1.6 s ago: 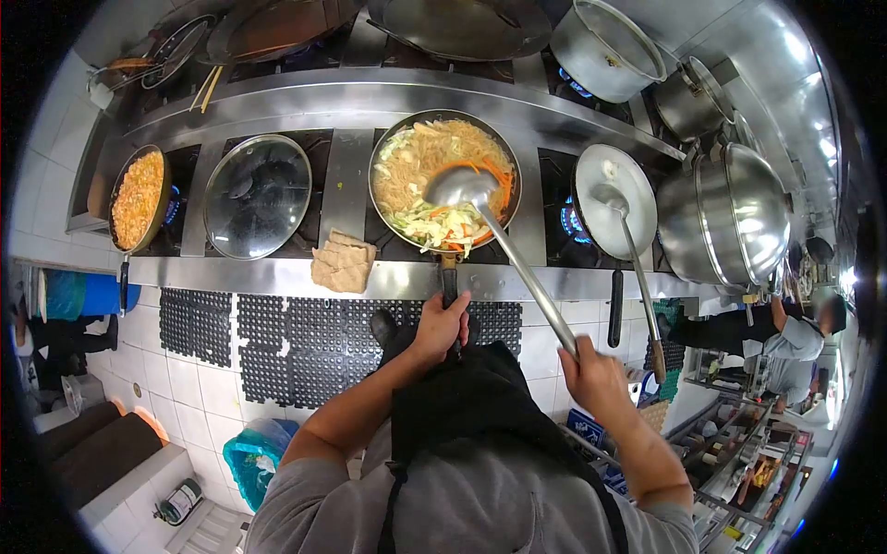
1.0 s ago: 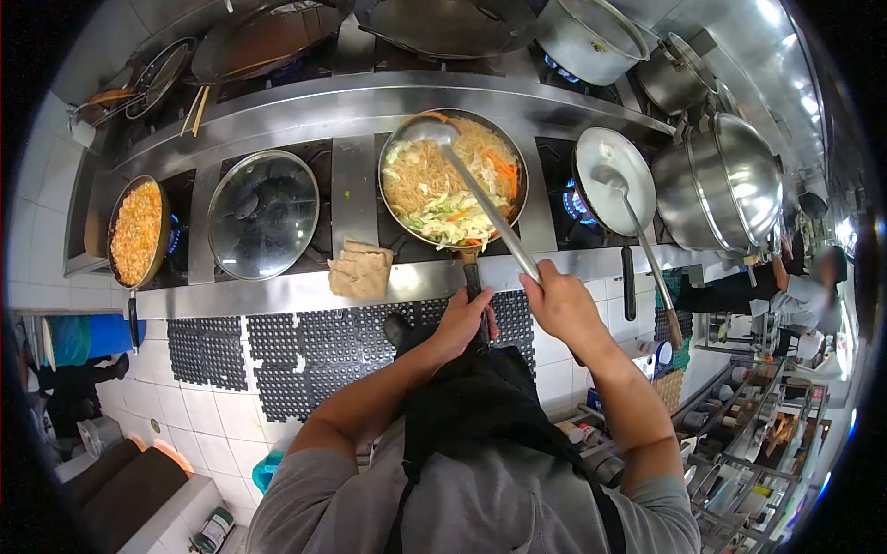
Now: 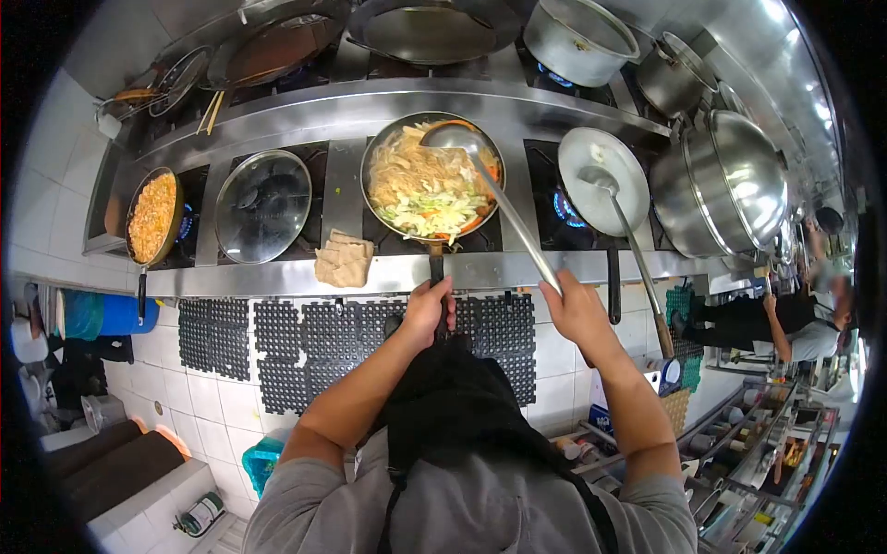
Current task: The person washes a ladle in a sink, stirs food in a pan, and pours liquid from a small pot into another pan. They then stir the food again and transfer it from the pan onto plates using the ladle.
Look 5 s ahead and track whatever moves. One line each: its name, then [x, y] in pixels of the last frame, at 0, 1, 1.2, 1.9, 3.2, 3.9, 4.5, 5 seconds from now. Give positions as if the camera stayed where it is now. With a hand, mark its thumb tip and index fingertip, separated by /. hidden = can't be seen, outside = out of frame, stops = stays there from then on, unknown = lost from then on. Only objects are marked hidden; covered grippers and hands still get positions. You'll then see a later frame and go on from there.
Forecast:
black frying pan of noodles and vegetables: [434, 180] [412, 177] [412, 179] [417, 178] [417, 180] [421, 183] [428, 183] [430, 181]
steel ladle with light wooden handle: [513, 222] [463, 243] [474, 244] [497, 231] [507, 237] [500, 233] [530, 249] [478, 259]
left hand: [449, 278]/[449, 291] [421, 284]/[420, 288] [418, 284]/[416, 290] [425, 285]/[423, 291] [399, 283]/[390, 292] [390, 284]/[380, 293] [403, 285]/[397, 293] [439, 287]/[436, 293]
right hand: [544, 288]/[558, 286] [484, 290]/[483, 291] [486, 300]/[491, 299] [515, 318]/[520, 312] [520, 324]/[527, 319] [532, 320]/[536, 312] [558, 346]/[567, 338] [464, 324]/[460, 321]

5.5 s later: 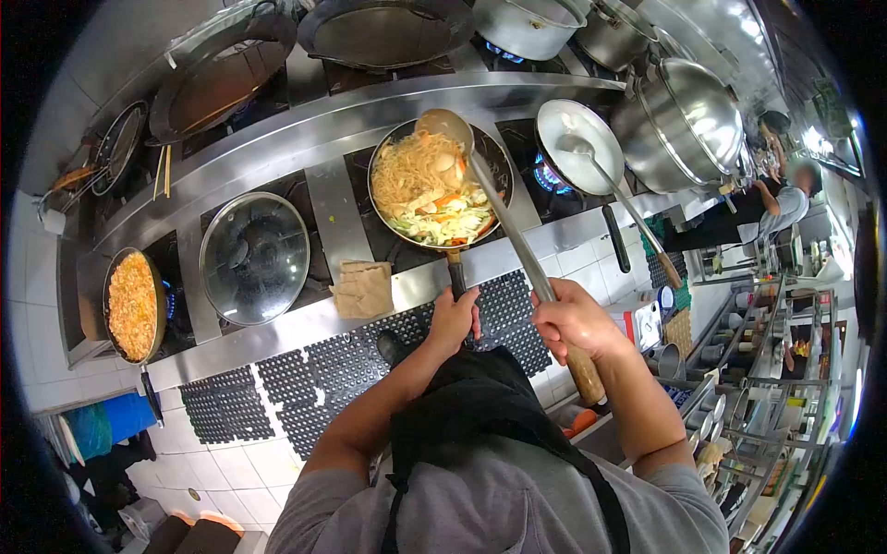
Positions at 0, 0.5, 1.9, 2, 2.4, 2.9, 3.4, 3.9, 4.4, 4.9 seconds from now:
steel ladle with light wooden handle: [511, 233] [511, 255] [518, 191] [504, 203] [512, 206] [536, 221] [558, 215] [568, 233] [506, 221] [502, 252]
left hand: [476, 288]/[474, 295] [467, 290]/[465, 298] [483, 293]/[479, 304] [480, 293]/[476, 303] [480, 288]/[476, 298] [483, 284]/[481, 294] [482, 284]/[481, 295] [483, 284]/[480, 294] [484, 283]/[482, 295] [458, 318]/[475, 330]
right hand: [535, 318]/[538, 310] [552, 333]/[552, 326] [590, 227]/[585, 213] [580, 229]/[574, 216] [557, 259]/[556, 242] [571, 280]/[570, 270] [597, 280]/[600, 271] [620, 296]/[619, 289] [544, 269]/[546, 254] [578, 336]/[574, 341]

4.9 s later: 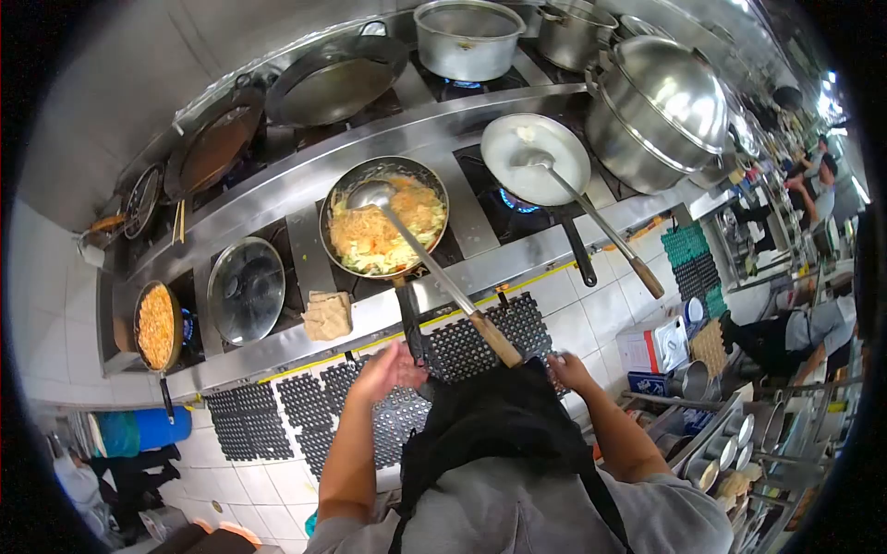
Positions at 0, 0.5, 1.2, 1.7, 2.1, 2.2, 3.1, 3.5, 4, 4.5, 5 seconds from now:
steel ladle with dark wooden handle: [597, 219] [597, 219] [597, 219] [608, 200] [623, 215] [622, 219] [620, 178] [615, 173] [600, 182] stops
left hand: [392, 341]/[415, 353] [440, 455]/[442, 457] unknown
right hand: [552, 361]/[551, 366] [596, 379]/[599, 380] unknown

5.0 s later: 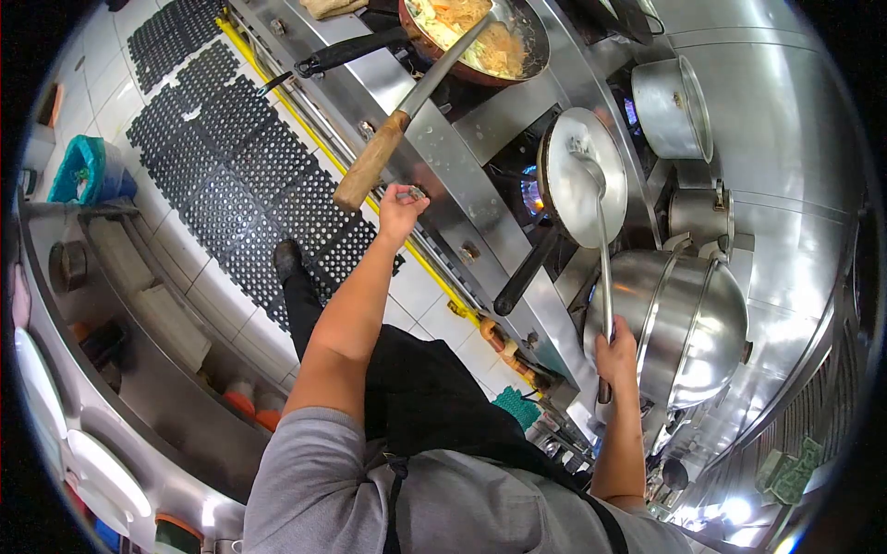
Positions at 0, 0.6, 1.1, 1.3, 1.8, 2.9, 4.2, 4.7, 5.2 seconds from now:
steel ladle with dark wooden handle: [606, 266] [610, 273] [620, 285] [622, 290] [650, 322] [697, 485] [709, 514] [686, 519] [674, 338]
left hand: [427, 198]/[413, 191] [428, 215]/[409, 194] [372, 372]/[377, 311] unknown
right hand: [601, 335]/[610, 317] [600, 334]/[600, 337] [607, 344]/[604, 352] [599, 345]/[598, 357] [622, 378]/[614, 391] outside unknown

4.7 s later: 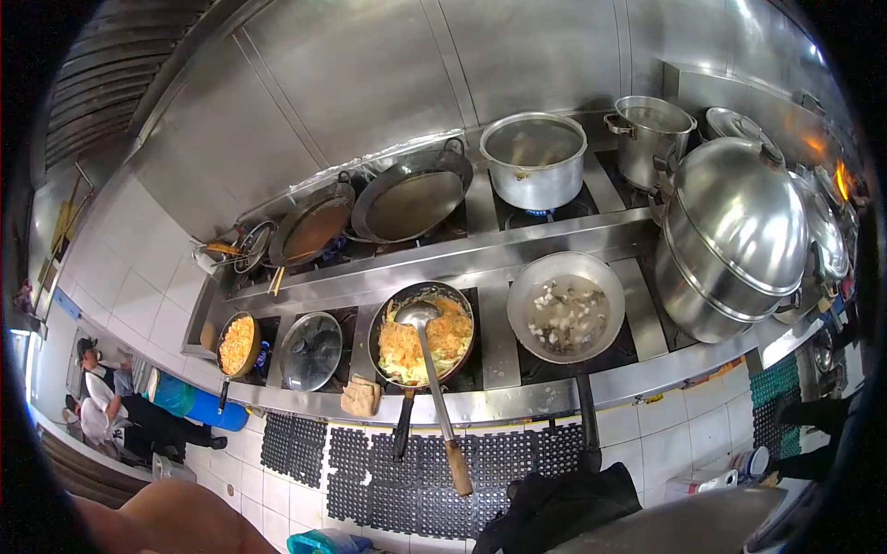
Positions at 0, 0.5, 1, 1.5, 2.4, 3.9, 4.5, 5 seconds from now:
steel ladle with dark wooden handle: [686, 526] [689, 330] [645, 334] [529, 367] outside outside outside outside

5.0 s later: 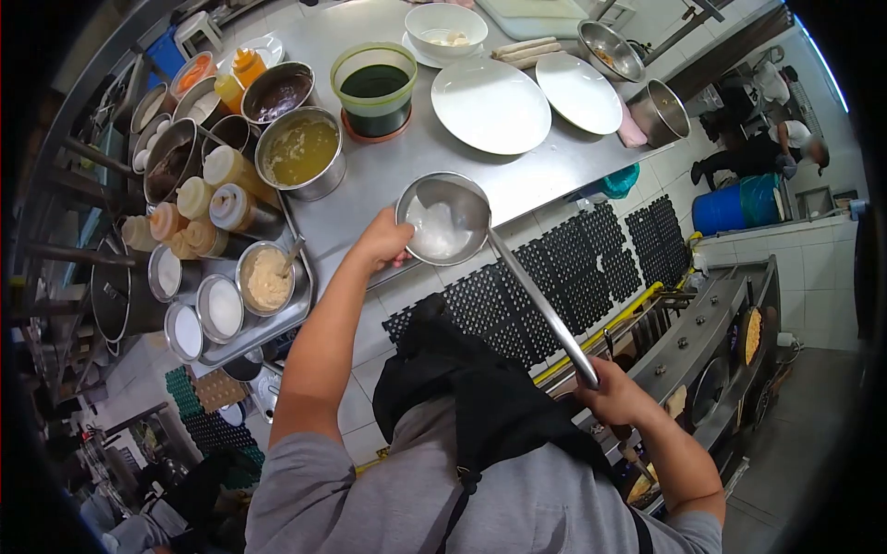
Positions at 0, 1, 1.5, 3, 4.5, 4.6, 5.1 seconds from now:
steel ladle with dark wooden handle: [534, 294] [539, 285] [526, 286] [541, 294] [606, 435] [616, 460] outside
small metal bowl of white slurry: [442, 222] [450, 223] [447, 222] [453, 224] [689, 370] [693, 419] outside
left hand: [412, 233]/[417, 231] [418, 233]/[422, 228] [417, 233]/[419, 228] [420, 221]/[424, 220] [642, 321]/[638, 322] [663, 366]/[657, 365] [633, 534]/[634, 530]
right hand: [574, 401]/[579, 393] [582, 392]/[587, 387] [567, 379]/[563, 368] [582, 404]/[586, 392] [548, 525]/[554, 526] [533, 540]/[536, 541] outside

